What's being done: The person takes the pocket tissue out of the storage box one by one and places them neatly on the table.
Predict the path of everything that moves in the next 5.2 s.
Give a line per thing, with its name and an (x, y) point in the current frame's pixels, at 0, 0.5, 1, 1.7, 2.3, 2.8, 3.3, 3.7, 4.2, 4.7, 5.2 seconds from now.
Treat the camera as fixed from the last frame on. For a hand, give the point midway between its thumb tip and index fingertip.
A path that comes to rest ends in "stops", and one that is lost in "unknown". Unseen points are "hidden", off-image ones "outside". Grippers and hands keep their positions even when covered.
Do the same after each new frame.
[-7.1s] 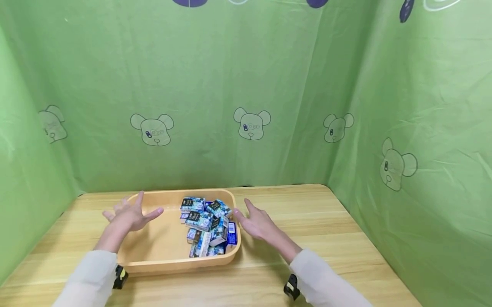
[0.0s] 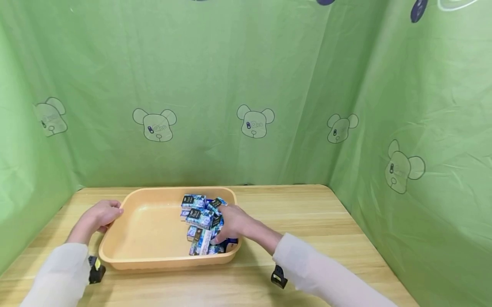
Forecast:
blue floral pocket tissue pack: (218, 229) (218, 230) (219, 229) (221, 225) (226, 217) (229, 211) (232, 209) (234, 209) (237, 207) (247, 201) (256, 206)
right hand: (228, 222) (230, 225) (232, 226) (236, 223) (243, 214) (247, 210) (248, 210) (250, 209) (253, 207) (262, 201) (272, 206)

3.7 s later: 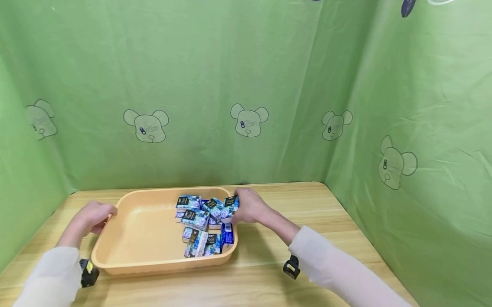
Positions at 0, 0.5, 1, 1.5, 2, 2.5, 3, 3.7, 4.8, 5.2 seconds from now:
blue floral pocket tissue pack: (229, 209) (232, 207) (242, 201) (252, 205) (253, 215) stops
right hand: (245, 208) (248, 206) (257, 200) (267, 205) (269, 213) (269, 218) (270, 217) (271, 216) (270, 217) (268, 219)

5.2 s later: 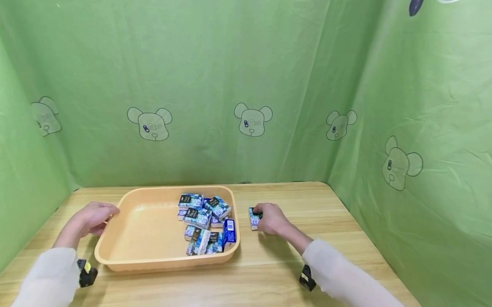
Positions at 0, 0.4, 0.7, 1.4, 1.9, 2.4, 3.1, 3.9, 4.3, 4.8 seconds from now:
right hand: (270, 218) (270, 218) (267, 217) (267, 213) (266, 211) (267, 211) (264, 207) (242, 204) (233, 207) (225, 211)

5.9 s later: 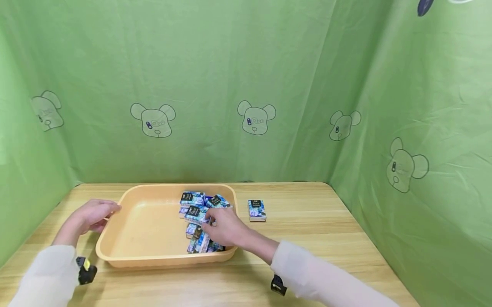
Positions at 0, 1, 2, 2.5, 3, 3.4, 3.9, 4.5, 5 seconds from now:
blue floral pocket tissue pack: (202, 241) (200, 241) (200, 240) (206, 236) (219, 215) (244, 198) (273, 202) (285, 217) (284, 219)
right hand: (216, 223) (213, 232) (214, 228) (219, 222) (233, 202) (257, 187) (284, 191) (292, 205) (290, 206)

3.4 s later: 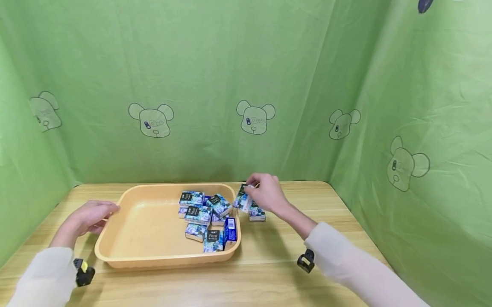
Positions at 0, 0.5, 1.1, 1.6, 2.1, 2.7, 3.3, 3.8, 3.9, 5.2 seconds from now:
blue floral pocket tissue pack: (244, 198) (272, 202) (285, 217) (284, 219) (280, 219) (279, 220) (276, 219) (272, 214) (270, 212) (268, 210)
right hand: (257, 187) (283, 190) (292, 204) (290, 206) (288, 203) (287, 211) (290, 217) (286, 211) (285, 209) (283, 208)

